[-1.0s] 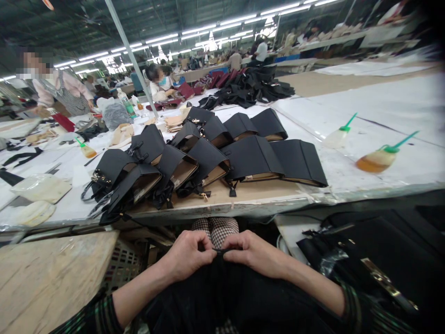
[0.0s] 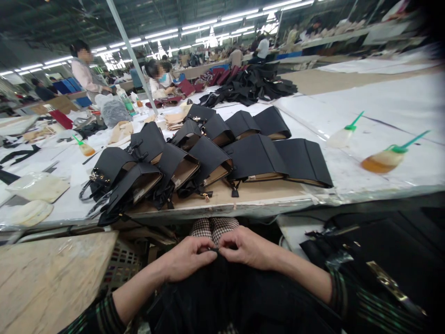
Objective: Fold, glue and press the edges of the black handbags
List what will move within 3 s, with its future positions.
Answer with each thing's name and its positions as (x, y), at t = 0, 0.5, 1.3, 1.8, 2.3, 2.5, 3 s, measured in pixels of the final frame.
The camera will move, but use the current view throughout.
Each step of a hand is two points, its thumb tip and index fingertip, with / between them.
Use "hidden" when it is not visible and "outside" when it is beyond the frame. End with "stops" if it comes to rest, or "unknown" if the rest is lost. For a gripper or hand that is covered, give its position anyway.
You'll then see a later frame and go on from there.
black handbag: (226, 292) (228, 291) (233, 285) (244, 287) (243, 280) (242, 277) (237, 277)
left hand: (216, 257)/(218, 263) (213, 256)/(213, 267) (201, 255)/(208, 236) (219, 252)/(217, 243) (218, 242)/(222, 244) (218, 241)/(221, 244) (212, 243)/(214, 245)
right hand: (224, 252)/(227, 259) (227, 252)/(228, 261) (218, 240)/(230, 247) (223, 233)/(235, 241) (225, 230)/(235, 241) (225, 230)/(235, 241) (223, 230)/(230, 240)

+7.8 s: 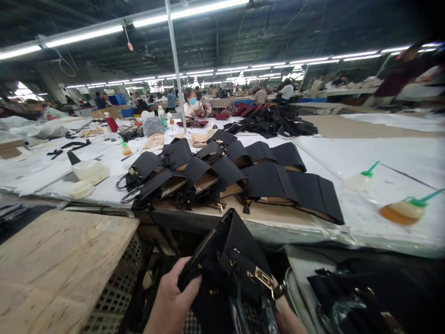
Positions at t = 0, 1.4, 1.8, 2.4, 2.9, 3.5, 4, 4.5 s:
black handbag: (226, 274) (199, 279) (202, 279) (198, 285) (199, 286) (205, 283) (204, 282) (199, 290)
left hand: (202, 274)/(202, 268) (177, 277)/(181, 268) (182, 262)/(186, 259) (180, 268)/(182, 256) (181, 265)/(184, 264) (188, 261)/(186, 272) (199, 254)/(196, 257) (192, 254)/(186, 267)

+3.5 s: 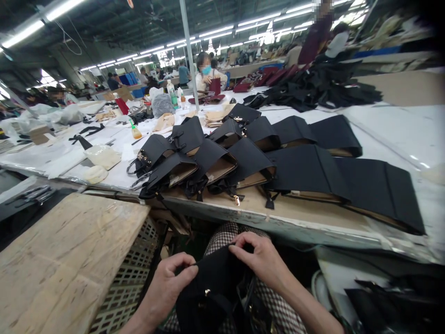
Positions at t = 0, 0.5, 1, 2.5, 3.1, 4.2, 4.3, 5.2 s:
black handbag: (216, 294) (214, 293) (208, 300) (213, 318) (202, 297) (246, 319) (247, 317) (245, 305)
left hand: (196, 266)/(194, 277) (209, 260)/(206, 260) (201, 256)/(194, 268) (200, 282)/(204, 283) (225, 266)/(228, 248) (234, 277)/(232, 273) (234, 280)/(231, 277) (234, 255)/(226, 258)
right hand: (234, 246)/(239, 254) (231, 244)/(235, 248) (224, 247)/(223, 245) (210, 274)/(210, 276) (229, 290)/(240, 249) (287, 303)/(287, 292) (286, 301)/(285, 295) (280, 287)/(275, 277)

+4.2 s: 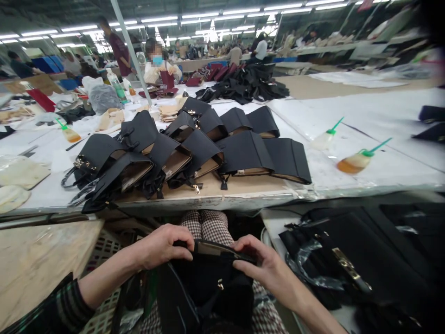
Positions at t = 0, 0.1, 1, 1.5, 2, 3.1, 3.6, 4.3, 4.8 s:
black handbag: (207, 289) (207, 288) (206, 279) (206, 279) (206, 286) (201, 287) (211, 276) (219, 283) (215, 284)
left hand: (194, 258)/(193, 256) (194, 261)/(192, 259) (195, 239)/(187, 244) (197, 236)/(189, 241) (202, 241)/(193, 245) (199, 245)/(186, 243) (183, 264)/(188, 253) (196, 247)/(184, 259) (195, 239)/(191, 242)
right hand: (236, 262)/(236, 253) (236, 260)/(235, 255) (231, 251)/(229, 245) (231, 249)/(235, 239) (223, 255)/(236, 270) (205, 251)/(212, 261) (213, 247)/(211, 255) (204, 247)/(209, 257) (203, 241)/(202, 249)

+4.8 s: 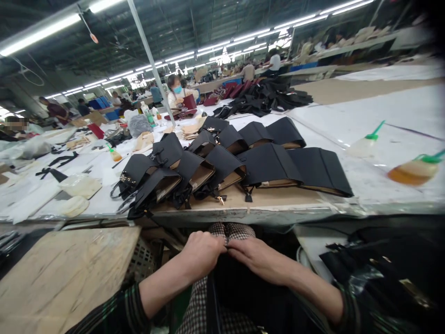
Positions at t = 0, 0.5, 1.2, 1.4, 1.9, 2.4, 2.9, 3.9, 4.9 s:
black handbag: (247, 295) (252, 314) outside (218, 306) (227, 305) (221, 303) (218, 303) (228, 286) (253, 297)
left hand: (224, 248)/(220, 251) (208, 260)/(208, 260) (190, 322)/(195, 289) (178, 310)/(183, 297) (184, 320)/(189, 312) (182, 301)/(187, 295) (178, 287)/(184, 284) (197, 289)/(198, 279) (221, 306)/(218, 291)
right hand: (232, 250)/(231, 259) (230, 261)/(230, 258) (201, 294)/(189, 279) (202, 272)/(199, 275) (207, 265)/(202, 269) (192, 282)/(188, 284) (191, 272)/(191, 277) (246, 249)/(239, 231) (290, 309)/(280, 316)

